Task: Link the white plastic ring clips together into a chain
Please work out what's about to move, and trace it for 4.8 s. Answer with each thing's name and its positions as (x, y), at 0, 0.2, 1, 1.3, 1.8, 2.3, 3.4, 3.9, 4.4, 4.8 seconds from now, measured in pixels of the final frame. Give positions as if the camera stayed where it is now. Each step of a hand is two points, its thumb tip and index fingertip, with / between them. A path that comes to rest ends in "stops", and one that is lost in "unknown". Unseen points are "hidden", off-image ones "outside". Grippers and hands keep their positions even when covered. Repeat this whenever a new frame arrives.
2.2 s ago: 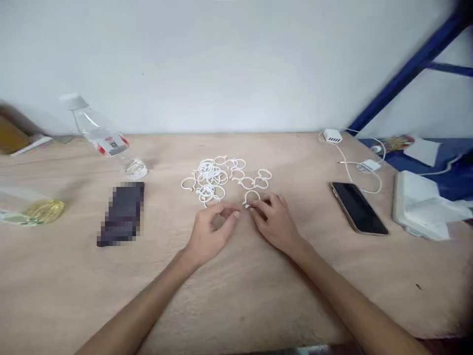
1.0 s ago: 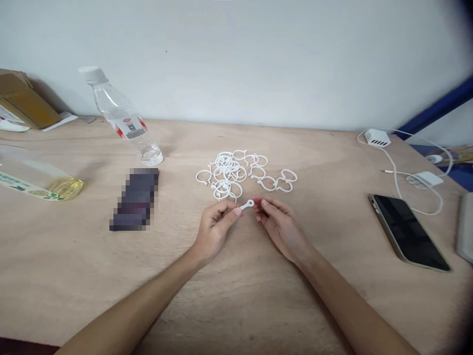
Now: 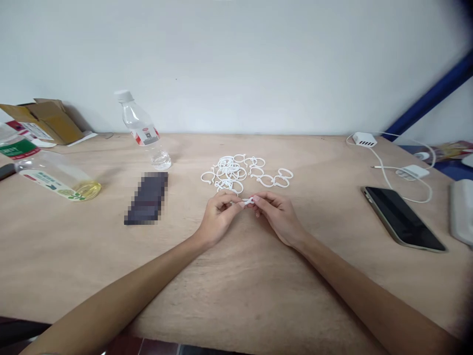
white plastic ring clip: (246, 202) (244, 202) (239, 208) (239, 209) (241, 216) (246, 223) (249, 237) stops
white plastic ring clip: (267, 180) (267, 180) (267, 180) (267, 180) (269, 185) (264, 186) (244, 204) (241, 206) (241, 210) (241, 210)
left hand: (244, 202)/(246, 208) (239, 202)/(237, 201) (243, 205)/(235, 219) (241, 207)/(236, 219) (246, 219)/(241, 220) (255, 231)/(253, 216) (245, 211)/(249, 201) (245, 204)/(244, 216) (246, 204)/(239, 221) (246, 204)/(239, 220)
right hand: (254, 196)/(249, 202) (253, 197)/(250, 204) (250, 200)/(249, 216) (252, 199)/(251, 212) (270, 192)/(267, 194) (270, 187)/(269, 195) (252, 199)/(250, 209) (254, 199)/(251, 212) (250, 204)/(253, 217) (281, 190)/(282, 184)

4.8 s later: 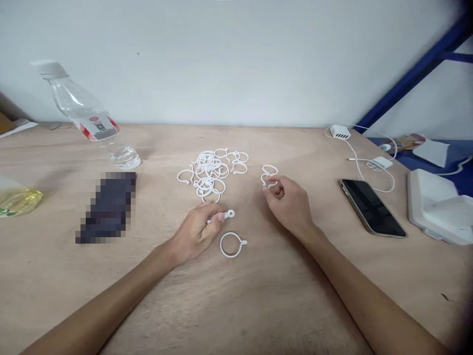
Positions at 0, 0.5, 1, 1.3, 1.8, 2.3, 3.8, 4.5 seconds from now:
white plastic ring clip: (221, 216) (222, 217) (224, 217) (221, 228) (214, 238) stops
white plastic ring clip: (269, 179) (259, 189) (282, 185) (260, 197) (229, 219) (224, 211) (223, 211) (230, 227)
white plastic ring clip: (270, 171) (270, 171) (270, 171) (270, 171) (270, 171) (270, 171) (260, 185) (229, 205)
left hand: (226, 209)/(220, 226) (223, 208)/(225, 224) (224, 210)/(230, 222) (227, 224)/(232, 225) (238, 230)/(232, 221) (229, 219)/(237, 214) (226, 214)/(233, 212) (234, 222)/(227, 192)
right hand: (264, 188)/(265, 182) (262, 181)/(260, 189) (286, 167)/(288, 175) (266, 178)/(268, 191) (236, 202)/(236, 203) (237, 200)/(230, 208) (267, 191)/(268, 190) (239, 210)/(238, 208)

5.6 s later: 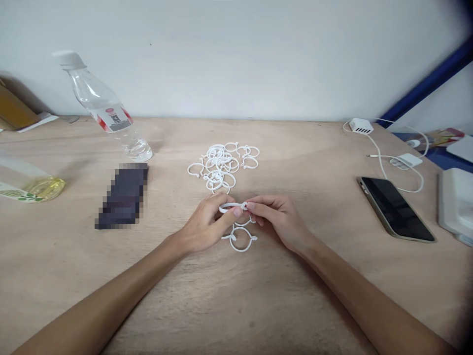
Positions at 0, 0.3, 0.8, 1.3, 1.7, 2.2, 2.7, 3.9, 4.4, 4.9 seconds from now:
white plastic ring clip: (233, 207) (232, 208) (234, 210) (238, 221) (235, 226) stops
white plastic ring clip: (229, 180) (229, 180) (229, 180) (229, 180) (227, 180) (237, 186) (235, 196) (229, 208) (230, 208) (231, 216)
left hand: (242, 205)/(236, 217) (240, 206)/(237, 218) (238, 206)/(234, 221) (247, 229)/(241, 220) (246, 219)/(244, 218) (232, 199)/(232, 187) (241, 210)/(238, 186) (234, 205)/(237, 214) (233, 206)/(230, 218) (236, 218)/(238, 213)
right hand: (246, 203)/(240, 209) (245, 205)/(240, 211) (244, 206)/(245, 217) (244, 207)/(247, 220) (230, 188)/(227, 182) (248, 191)/(239, 194) (236, 209)/(231, 209) (240, 201)/(239, 211) (240, 191)/(236, 194) (234, 186)/(230, 184)

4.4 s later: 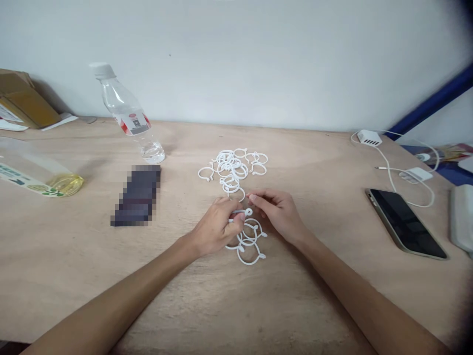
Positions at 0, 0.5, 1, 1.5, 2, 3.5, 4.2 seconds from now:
white plastic ring clip: hidden (237, 185) (247, 180) (247, 178) (285, 164) (286, 173) (244, 195)
white plastic ring clip: hidden hidden hidden hidden (277, 176) hidden (279, 186)
left hand: (244, 211)/(239, 222) (245, 224)/(247, 219) (243, 214)/(246, 204) (244, 210)/(247, 200) (243, 209)/(246, 201) (266, 178)/(270, 157) (247, 196)/(252, 191)
right hand: (250, 197)/(245, 199) (244, 192)/(239, 189) (253, 178)/(251, 185) (257, 177)/(256, 186) (287, 156)/(288, 168) (278, 175)/(274, 180) (263, 186)/(255, 194)

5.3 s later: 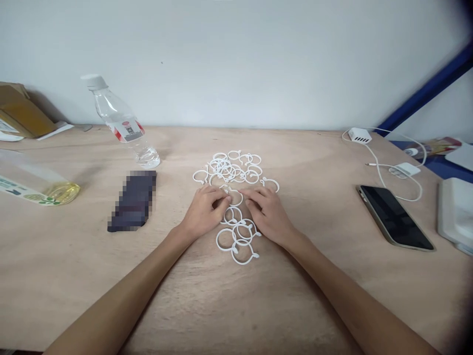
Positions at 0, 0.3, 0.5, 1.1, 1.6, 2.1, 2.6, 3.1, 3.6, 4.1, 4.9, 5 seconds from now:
white plastic ring clip: (222, 202) (230, 204) (237, 206) stops
white plastic ring clip: (235, 198) (234, 198) (234, 197) (239, 207) (240, 199) (238, 194) (238, 200) (231, 205) (230, 204) (229, 205) (228, 213) (227, 214)
white plastic ring clip: (271, 186) (271, 186) (271, 186) (271, 186) (271, 186) (271, 186) (271, 186) (271, 186) (271, 186) (263, 192) (241, 201) (239, 198)
left hand: (230, 197)/(231, 206) (238, 203)/(239, 197) (237, 202)/(237, 194) (237, 201)/(244, 200) (234, 205)/(242, 207) (235, 204)/(236, 206) (239, 204)/(239, 194) (236, 202)/(231, 216) (235, 202)/(231, 214) (233, 200)/(225, 215) (242, 210)/(243, 202) (240, 207)/(242, 202)
right hand: (250, 199)/(236, 193) (247, 202)/(234, 202) (246, 202)/(237, 197) (247, 200)/(242, 202) (245, 201)/(240, 188) (245, 199)/(246, 183) (247, 196)/(244, 194) (240, 199)/(235, 206) (243, 194)/(241, 206) (267, 186)/(266, 185) (241, 199)/(242, 199) (240, 200)/(240, 200)

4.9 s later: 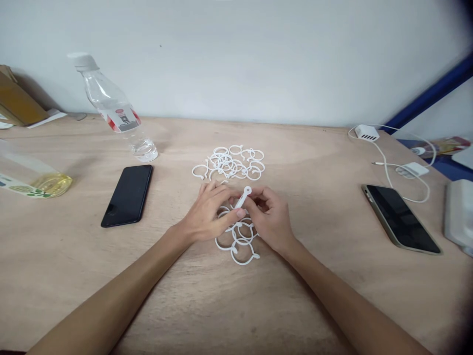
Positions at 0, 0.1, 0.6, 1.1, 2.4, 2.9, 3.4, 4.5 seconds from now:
white plastic ring clip: (243, 198) (242, 195) (237, 194) (235, 199) (233, 205) (240, 223) stops
white plastic ring clip: (253, 174) (253, 174) (253, 174) (253, 174) (247, 171) (238, 194) (228, 193) (236, 198)
left hand: (244, 208)/(245, 199) (242, 205)/(244, 199) (240, 201)/(244, 194) (240, 205)/(244, 198) (242, 212)/(245, 201) (243, 207)/(233, 190) (241, 199)/(240, 191) (240, 199)/(249, 199)
right hand: (243, 196)/(243, 196) (242, 197)/(242, 198) (249, 190)/(242, 195) (244, 192)/(242, 200) (248, 172)/(247, 172) (247, 201)/(244, 194) (241, 198)/(236, 201) (247, 193)/(249, 206)

